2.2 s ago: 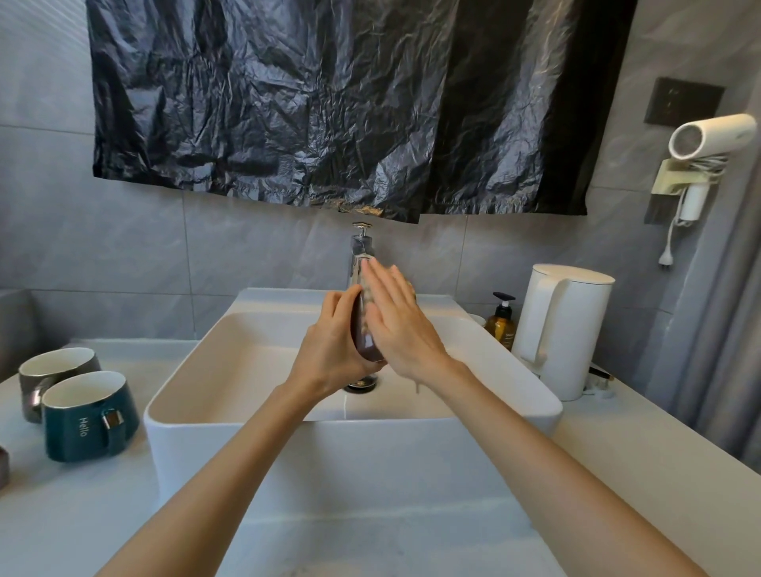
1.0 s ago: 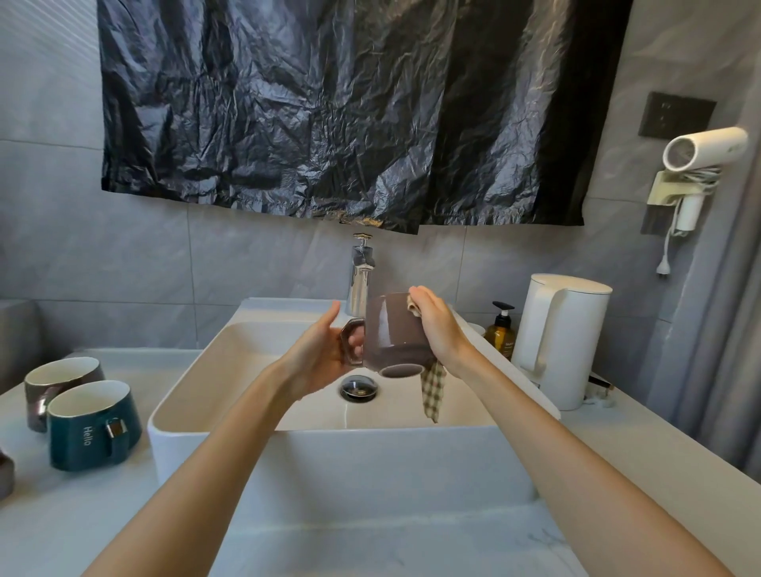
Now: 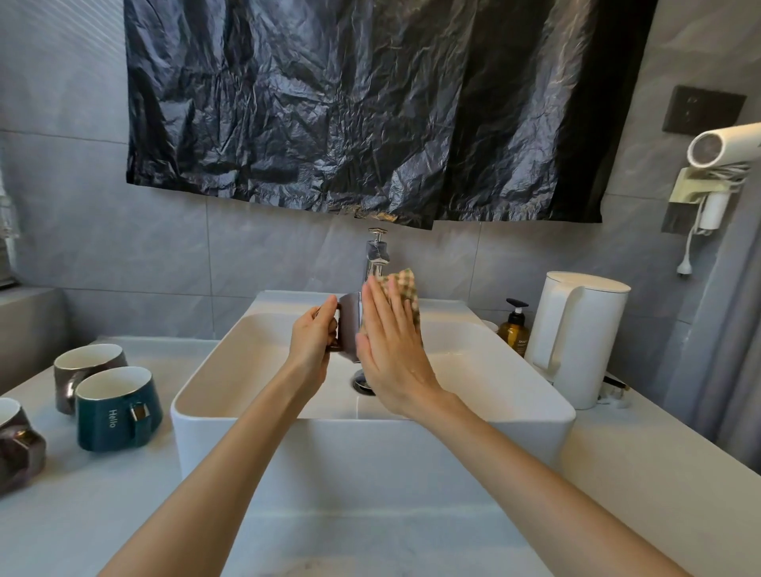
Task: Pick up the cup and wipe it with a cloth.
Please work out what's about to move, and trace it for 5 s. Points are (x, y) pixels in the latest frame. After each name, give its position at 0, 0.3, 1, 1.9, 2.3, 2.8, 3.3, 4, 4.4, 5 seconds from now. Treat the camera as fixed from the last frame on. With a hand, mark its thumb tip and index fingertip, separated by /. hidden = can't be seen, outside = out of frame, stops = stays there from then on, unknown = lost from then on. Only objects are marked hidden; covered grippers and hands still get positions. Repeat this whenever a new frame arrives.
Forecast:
brown mug with white interior: (351, 326) (363, 333) (349, 336) (353, 337) (340, 332) (341, 327) (349, 329) (367, 306) (379, 318) (388, 366)
checkered cloth: (402, 289) (414, 294) (365, 328) (356, 328) (365, 308) (370, 309) (361, 301) (385, 363) (400, 376) (430, 372)
left hand: (334, 298)/(345, 312) (347, 300)/(346, 323) (344, 302)/(350, 323) (347, 299)/(354, 324) (333, 299)/(343, 315) (322, 300)/(338, 312) (326, 299)/(341, 309) (318, 292)/(327, 304) (339, 290)/(340, 319) (376, 321)/(366, 344)
right hand: (365, 328)/(370, 283) (369, 302)/(371, 263) (362, 329)/(372, 286) (359, 320)/(356, 288) (353, 343)/(350, 298) (355, 342)/(358, 297) (361, 304)/(356, 276) (394, 283)/(361, 292) (402, 281)/(370, 293) (384, 323)/(367, 331)

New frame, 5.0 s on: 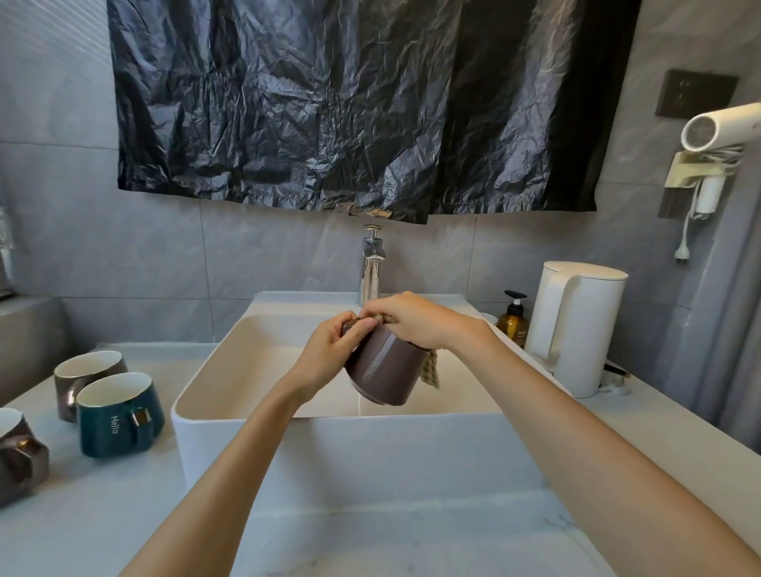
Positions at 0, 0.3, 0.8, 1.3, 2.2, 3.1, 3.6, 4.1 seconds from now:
brown mug with white interior: (386, 362) (383, 357) (344, 316) (356, 300) (314, 284) (332, 298) (345, 309) (356, 333)
checkered cloth: (429, 366) (425, 374) (369, 303) (367, 364) (349, 285) (337, 344) (363, 372) (381, 319)
left hand: (373, 318)/(364, 341) (363, 309)/(356, 333) (317, 293)/(323, 313) (307, 283)/(336, 290) (292, 299)/(307, 300) (291, 288)/(305, 299) (310, 290)/(322, 306) (346, 304)/(332, 327)
right hand: (381, 319)/(364, 328) (380, 333)/(364, 332) (355, 306)/(383, 275) (387, 278)/(351, 294) (315, 319)/(330, 273) (359, 314)/(345, 315) (373, 314)/(357, 322) (357, 341)/(363, 324)

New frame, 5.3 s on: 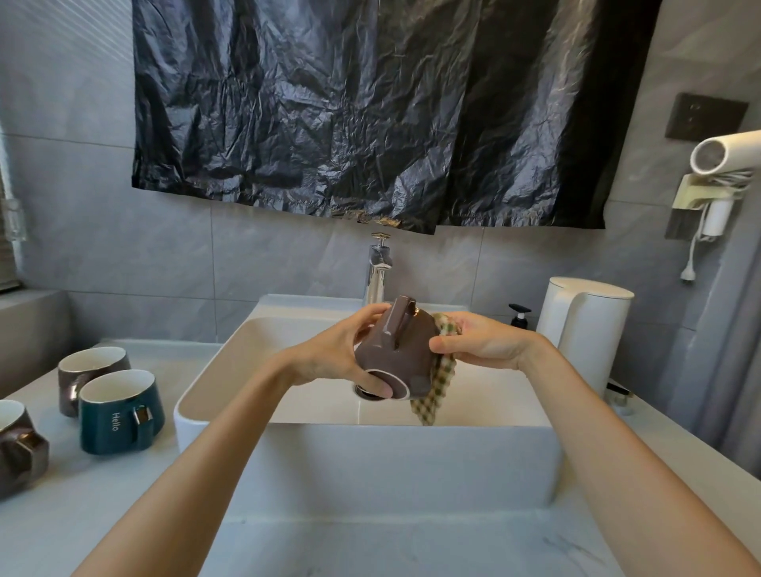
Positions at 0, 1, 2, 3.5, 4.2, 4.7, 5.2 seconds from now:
brown mug with white interior: (397, 351) (376, 345) (372, 341) (346, 324) (359, 324) (390, 292) (379, 294)
checkered cloth: (438, 375) (428, 398) (452, 395) (383, 360) (408, 368) (386, 343) (382, 347)
left hand: (388, 397)/(403, 319) (355, 369)/(372, 312) (369, 361)/(366, 306) (368, 353)/(335, 294) (387, 376)/(341, 285) (366, 304)/(384, 323) (365, 313)/(368, 321)
right hand: (420, 347)/(398, 334) (413, 338)/(403, 324) (399, 323)/(399, 319) (370, 319)/(374, 314) (374, 321)/(372, 321) (388, 347)/(386, 331) (380, 352)/(381, 343)

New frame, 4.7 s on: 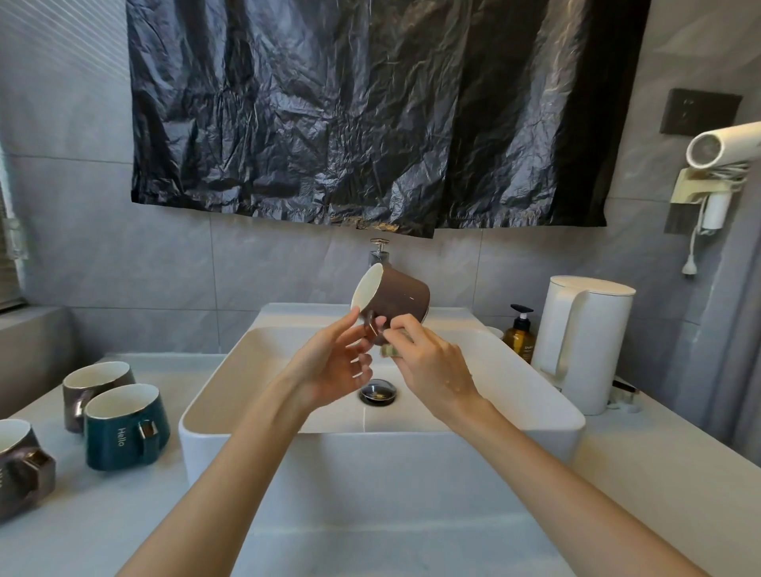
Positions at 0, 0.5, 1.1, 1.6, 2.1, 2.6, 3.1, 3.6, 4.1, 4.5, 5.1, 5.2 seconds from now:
brown mug with white interior: (391, 297) (380, 301) (366, 310) (368, 311) (374, 324) (367, 326) (374, 335) (383, 358) (376, 350) (371, 338) (379, 340) (381, 344)
checkered cloth: (389, 349) (385, 354) (404, 374) (366, 355) (369, 354) (373, 353) (381, 352) (389, 351) (397, 350) (387, 358) (411, 341) (406, 354)
left hand: (367, 311)/(385, 329) (367, 319)/(369, 327) (352, 336)/(356, 347) (356, 346)/(350, 357) (357, 346)/(359, 353) (346, 361)/(356, 365) (364, 354)/(362, 364) (368, 363)/(365, 375) (361, 355)/(364, 365) (353, 346)/(353, 360) (359, 347)/(359, 358) (360, 348)/(359, 361)
right hand: (391, 353)/(388, 337) (383, 358)/(384, 349) (398, 347)/(389, 339) (370, 327)/(358, 314) (392, 352)/(380, 342) (377, 353)/(370, 336) (397, 350)/(382, 344) (387, 369)/(383, 371) (412, 357)/(395, 338) (395, 350)/(396, 340) (431, 352)/(406, 322) (416, 368)/(407, 342)

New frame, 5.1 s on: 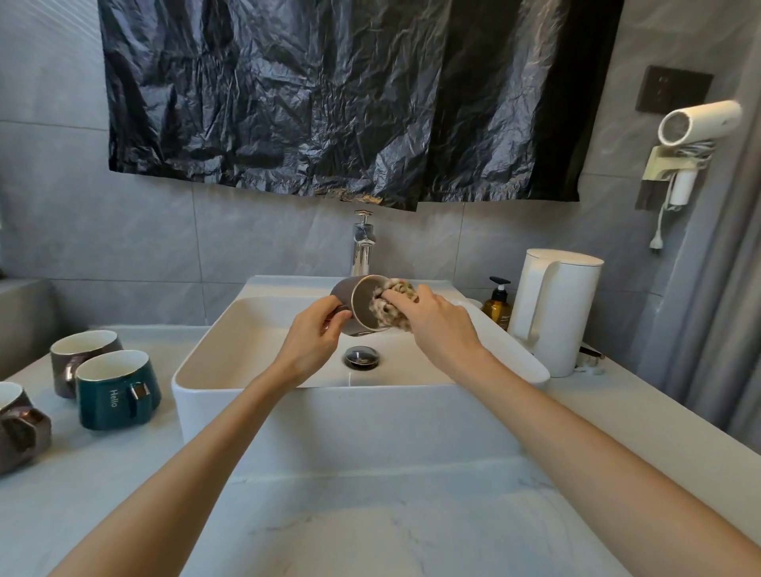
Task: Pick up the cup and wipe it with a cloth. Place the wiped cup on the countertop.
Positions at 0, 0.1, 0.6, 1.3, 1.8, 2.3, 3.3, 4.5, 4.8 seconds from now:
brown mug with white interior: (363, 305) (364, 308) (365, 292) (519, 315) (536, 365) (328, 398) outside outside outside
checkered cloth: (392, 305) (388, 317) (435, 257) (614, 466) (641, 478) stops
brown mug with "Nice" lettering: (17, 428) (17, 428) (17, 428) (17, 428) (17, 428) (17, 428) (17, 428) (17, 428) outside
left hand: (343, 311)/(343, 322) (344, 312)/(344, 324) (337, 287)/(341, 308) (488, 303)/(488, 325) (507, 338)/(499, 371) (274, 376)/(273, 420) outside outside outside
right hand: (411, 316)/(388, 288) (397, 331)/(389, 307) (431, 260)/(429, 251) (618, 461)/(631, 445) (586, 401)/(599, 334) (301, 437)/(319, 332) outside (1, 422)/(22, 430) outside

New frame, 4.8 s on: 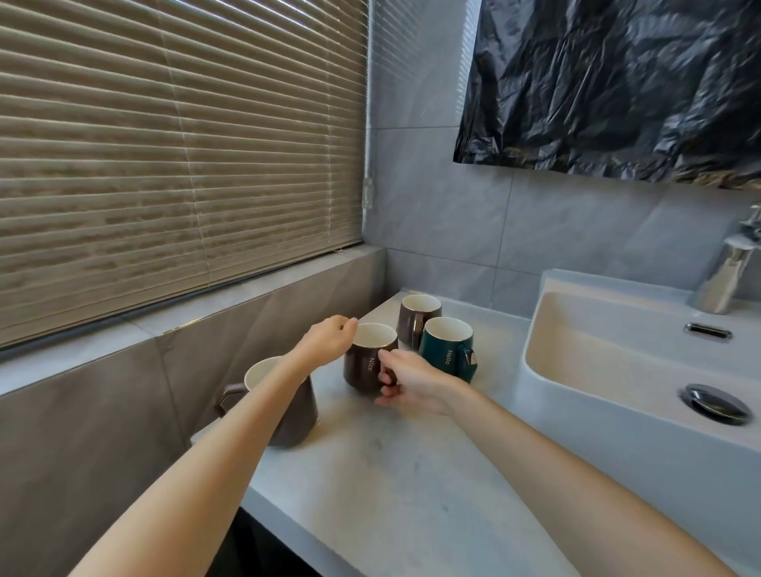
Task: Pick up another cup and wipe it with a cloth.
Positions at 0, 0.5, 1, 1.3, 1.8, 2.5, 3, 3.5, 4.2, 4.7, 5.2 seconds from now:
brown mug with "Nice" lettering: (371, 357) (450, 276) (715, 307) outside outside outside outside outside outside outside outside
left hand: (353, 319)/(352, 337) (409, 251)/(422, 248) (640, 281)/(658, 305) (738, 308)/(754, 345) outside outside outside outside outside/(733, 322) (760, 310)/(733, 319) outside
right hand: (381, 353)/(383, 368) (480, 269)/(488, 287) outside outside outside outside outside outside outside outside outside

